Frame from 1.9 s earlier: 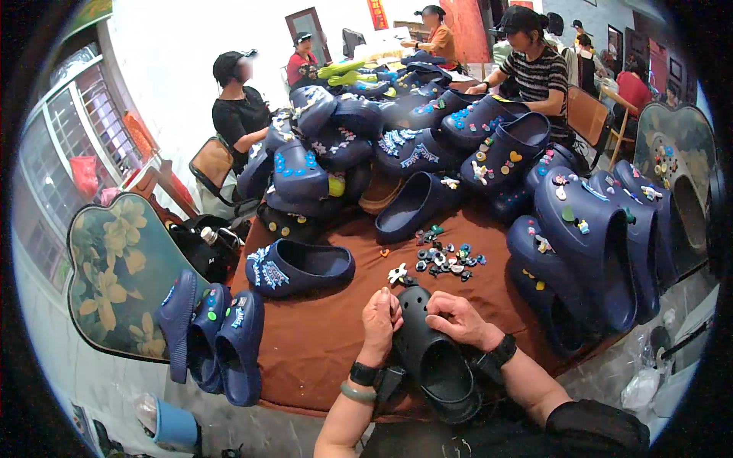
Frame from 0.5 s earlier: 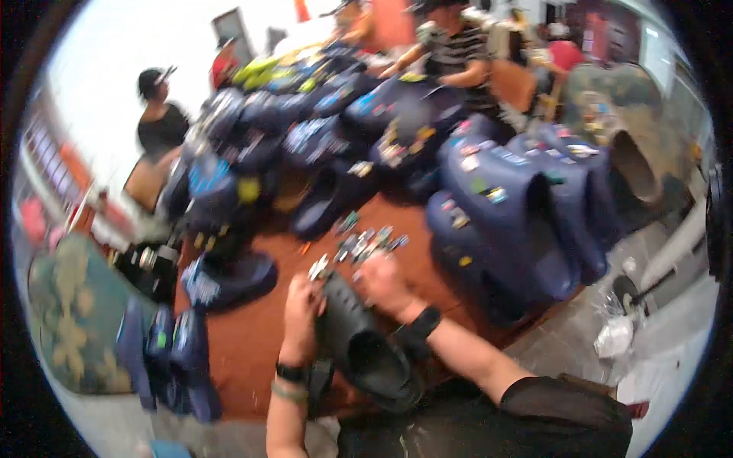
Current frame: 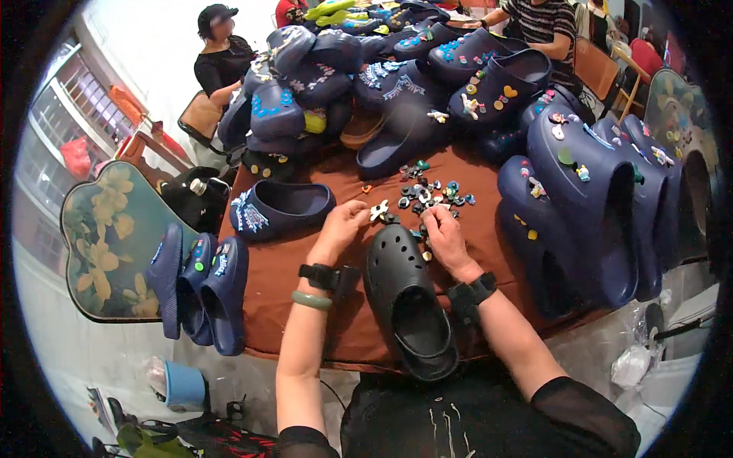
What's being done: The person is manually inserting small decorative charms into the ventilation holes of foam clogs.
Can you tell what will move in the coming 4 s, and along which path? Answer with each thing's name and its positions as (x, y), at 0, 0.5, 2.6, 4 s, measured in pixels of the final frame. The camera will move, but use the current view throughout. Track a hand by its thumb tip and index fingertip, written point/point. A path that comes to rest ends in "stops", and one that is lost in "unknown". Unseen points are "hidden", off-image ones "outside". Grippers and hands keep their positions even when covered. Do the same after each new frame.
white and blue bunny charm: (379, 211) (378, 210) (413, 259) (414, 264)
left hand: (370, 214)/(370, 210) (378, 221)/(375, 205) (415, 246)/(399, 253) (411, 261)/(403, 246)
right hand: (426, 214)/(426, 217) (422, 213)/(423, 217) (413, 252)/(409, 248) (414, 254)/(411, 256)

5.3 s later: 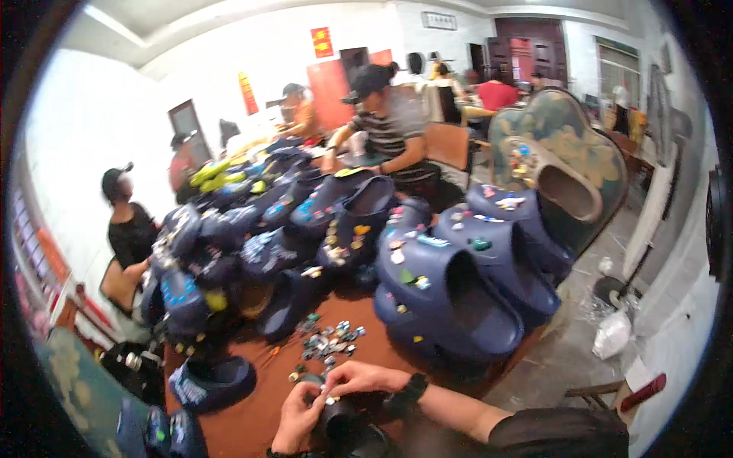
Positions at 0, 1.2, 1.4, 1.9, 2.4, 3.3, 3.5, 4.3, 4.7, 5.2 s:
white and blue bunny charm: (331, 398) (342, 384) stops
pale heart charm: hidden hidden hidden hidden hidden hidden hidden (318, 399) (332, 417) (335, 420)
left hand: (328, 396)/(322, 391) (349, 429)/(325, 394) (351, 428)/(331, 392) (332, 393)/(323, 390) (328, 388)/(321, 390) (287, 370)/(291, 365) (307, 380)/(305, 369) (314, 399)/(316, 400) (331, 417)/(327, 428) (332, 418)/(321, 421)
right hand: (333, 395)/(329, 393) (349, 347)/(345, 344) (345, 364)/(334, 359) (339, 365)/(327, 360) (338, 363)/(332, 358) (351, 338)/(346, 335) (335, 359)/(332, 355) (342, 349)/(334, 348) (341, 351)/(336, 352) (335, 359)/(331, 358)

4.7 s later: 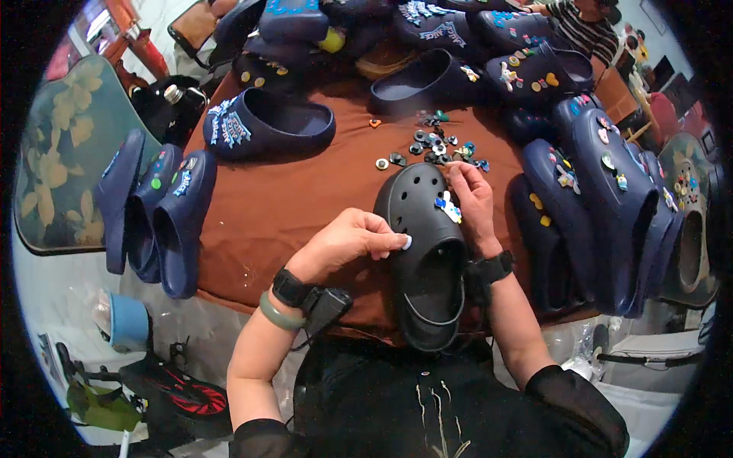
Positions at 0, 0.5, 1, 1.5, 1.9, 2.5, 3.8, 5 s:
left hand: (407, 242)/(390, 253) (397, 242)/(381, 238) (397, 280)/(404, 253) (402, 288)/(411, 251) (403, 246)/(403, 244) (399, 254)/(399, 249) (376, 249)/(383, 244) (416, 191)/(417, 186)
right hand: (453, 170)/(444, 167) (439, 174)/(432, 170) (455, 164)/(444, 164) (452, 164)/(437, 163) (448, 167)/(436, 168) (426, 168)/(417, 168) (427, 201)/(424, 187) (444, 186)/(438, 185)

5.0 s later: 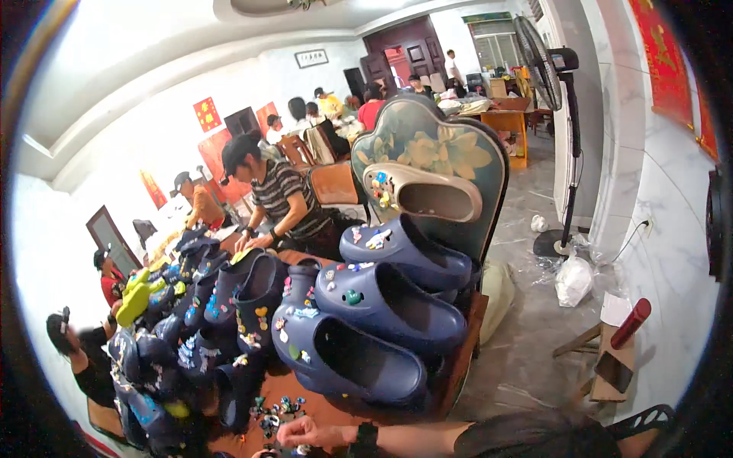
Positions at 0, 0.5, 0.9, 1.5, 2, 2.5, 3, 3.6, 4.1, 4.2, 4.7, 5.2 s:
yellow figure charm: hidden hidden hidden hidden hidden hidden (278, 433) (281, 454) (283, 453) (282, 453) (284, 454) (289, 454)
left hand: (268, 457)/(269, 454) outside outside outside outside (277, 457)/(282, 453) (286, 435)/(286, 428) (285, 454)/outside (287, 454)/outside (285, 453)/(283, 455) (285, 456)/outside (293, 454)/(284, 455)
right hand: (283, 438)/(283, 438) (294, 418)/(299, 421) (295, 417)/(300, 420) (294, 420)/(298, 420) (302, 386)/(303, 387) (305, 406)/(305, 401) (289, 427)/(287, 426) (290, 425)/(290, 422) (290, 426)/(290, 424) (289, 426)/(288, 424) (288, 422)/(290, 421) (299, 388)/(298, 385)

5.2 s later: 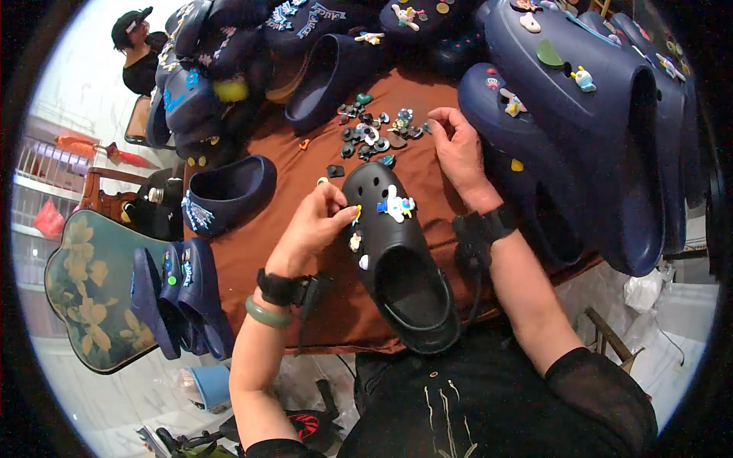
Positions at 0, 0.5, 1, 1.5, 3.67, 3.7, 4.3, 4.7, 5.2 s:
green charm with black back: (334, 171) (334, 171) (339, 172) (348, 178) (359, 187) stops
left hand: (357, 211)/(343, 207) (338, 204)/(331, 208) (344, 175)/(334, 168) (346, 189)/(345, 179) (364, 186)/(364, 176) (364, 186)/(363, 175) (368, 186)/(367, 174) stops
right hand: (427, 122)/(427, 118) (417, 146)/(419, 138) (413, 147)/(418, 143) (409, 148)/(415, 144) (380, 173)/(382, 164) (380, 174)/(382, 164) (387, 176)/(381, 177) (391, 169)/(391, 168) (392, 174)/(391, 171)

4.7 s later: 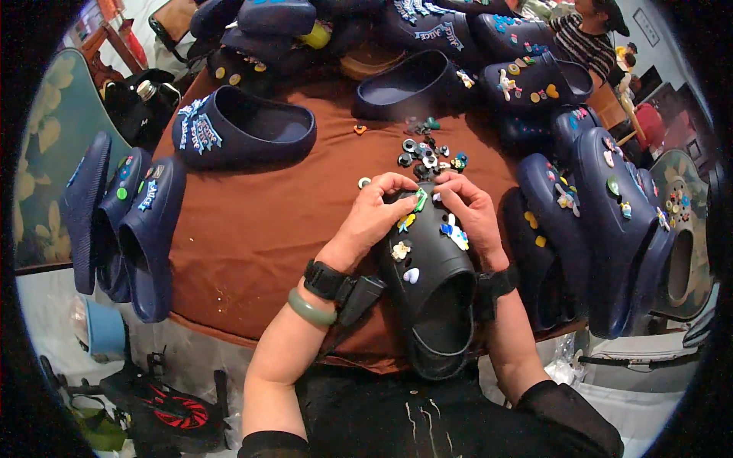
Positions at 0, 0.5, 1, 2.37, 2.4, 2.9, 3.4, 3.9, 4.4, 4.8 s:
black foam clog: (433, 281) (433, 281) (433, 281) (433, 281) (433, 281) (433, 281) (433, 281) (361, 272) (643, 217) (678, 239)
white and blue bunny charm: (455, 232) (455, 232) (455, 232) (455, 232) (455, 232) (455, 232) (455, 232) (333, 210) hidden hidden
small lavender charm: (436, 197) (436, 199) (442, 199) (473, 206) (472, 206) (467, 205) (467, 205) hidden hidden hidden
left hand: (413, 202)/(412, 191) (414, 203)/(412, 191) (431, 197)/(412, 189) (414, 196)/(410, 186) (413, 195)/(409, 185) (359, 184)/(354, 183) (421, 331)/(365, 265) (343, 303)/(347, 282) (607, 243)/(613, 219) (687, 232)/(669, 228)
right hand: (438, 197)/(436, 196) (440, 203)/(439, 199) (438, 198)/(435, 199) (424, 190)/(415, 187) (423, 189)/(414, 188) (445, 171)/(436, 173) (438, 179)/(433, 180) (430, 193)/(427, 198) (422, 200)/(418, 194) (413, 210)/(409, 203)

